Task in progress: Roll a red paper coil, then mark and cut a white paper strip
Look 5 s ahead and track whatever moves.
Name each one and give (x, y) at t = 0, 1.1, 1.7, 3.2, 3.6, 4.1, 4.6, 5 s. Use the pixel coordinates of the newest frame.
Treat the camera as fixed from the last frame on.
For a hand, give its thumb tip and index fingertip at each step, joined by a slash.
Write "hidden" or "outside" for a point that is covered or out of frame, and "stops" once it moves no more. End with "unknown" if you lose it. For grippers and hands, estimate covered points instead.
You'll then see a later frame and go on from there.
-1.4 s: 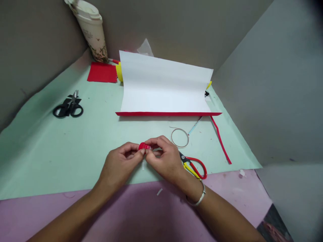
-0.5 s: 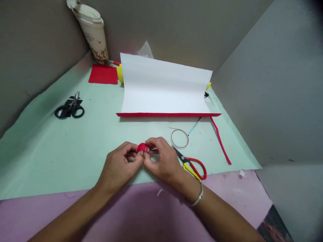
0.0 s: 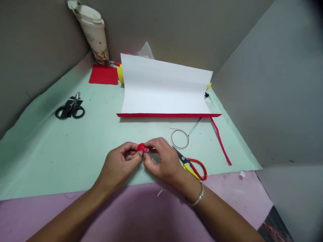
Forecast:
left hand: (144, 153)/(142, 153) (146, 152)/(144, 152) (144, 147)/(143, 153) (142, 147)/(143, 147) (141, 144)/(141, 148) (142, 144)/(144, 145) stops

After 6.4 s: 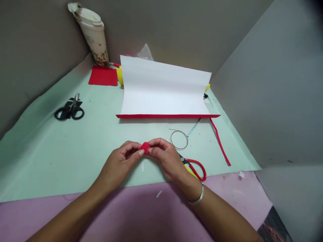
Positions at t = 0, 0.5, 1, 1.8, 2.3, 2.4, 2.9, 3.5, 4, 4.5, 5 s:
left hand: (146, 150)/(146, 151) (146, 149)/(145, 150) (146, 151)/(144, 152) (143, 155)/(142, 156) (145, 155)/(144, 155) (145, 154)/(144, 155) (145, 153)/(144, 154) (144, 154)/(144, 156) stops

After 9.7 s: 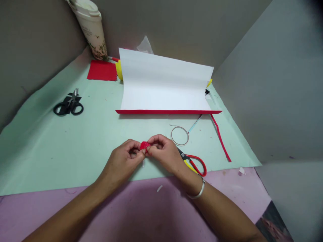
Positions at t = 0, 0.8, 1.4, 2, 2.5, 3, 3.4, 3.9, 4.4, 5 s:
left hand: (144, 152)/(145, 152) (145, 145)/(142, 149) (142, 142)/(141, 149) (144, 144)/(143, 148) (142, 141)/(142, 149) (141, 141)/(141, 148) (144, 143)/(143, 151) (141, 138)/(141, 143) (142, 143)/(140, 144) (139, 145)/(139, 142)
right hand: (147, 150)/(148, 145) (141, 153)/(144, 140) (141, 152)/(142, 141) (143, 152)/(140, 142) (139, 153)/(143, 137) (145, 150)/(141, 141) (142, 153)/(139, 141) (147, 141)/(145, 136) (143, 141)/(142, 141) (140, 148)/(142, 141)

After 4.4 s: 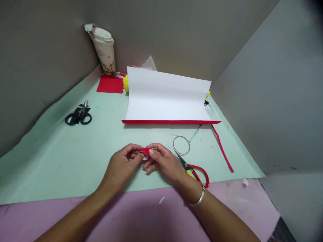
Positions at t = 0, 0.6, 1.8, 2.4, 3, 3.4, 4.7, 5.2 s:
left hand: (146, 152)/(144, 153) (143, 153)/(143, 150) (143, 151)/(144, 149) (140, 152)/(146, 152) (140, 152)/(144, 154) (140, 152)/(146, 150) (144, 152)/(144, 155) (142, 154)/(142, 158)
right hand: (147, 150)/(146, 150) (144, 157)/(146, 150) (143, 155)/(144, 153) (143, 161)/(143, 148) stops

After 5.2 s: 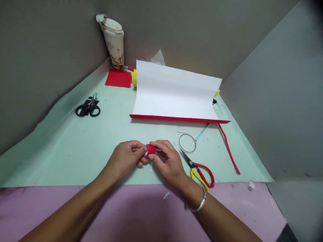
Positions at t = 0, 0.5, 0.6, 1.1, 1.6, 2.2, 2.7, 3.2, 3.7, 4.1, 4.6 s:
left hand: (149, 149)/(148, 153) (148, 143)/(146, 146) (151, 145)/(148, 148) stops

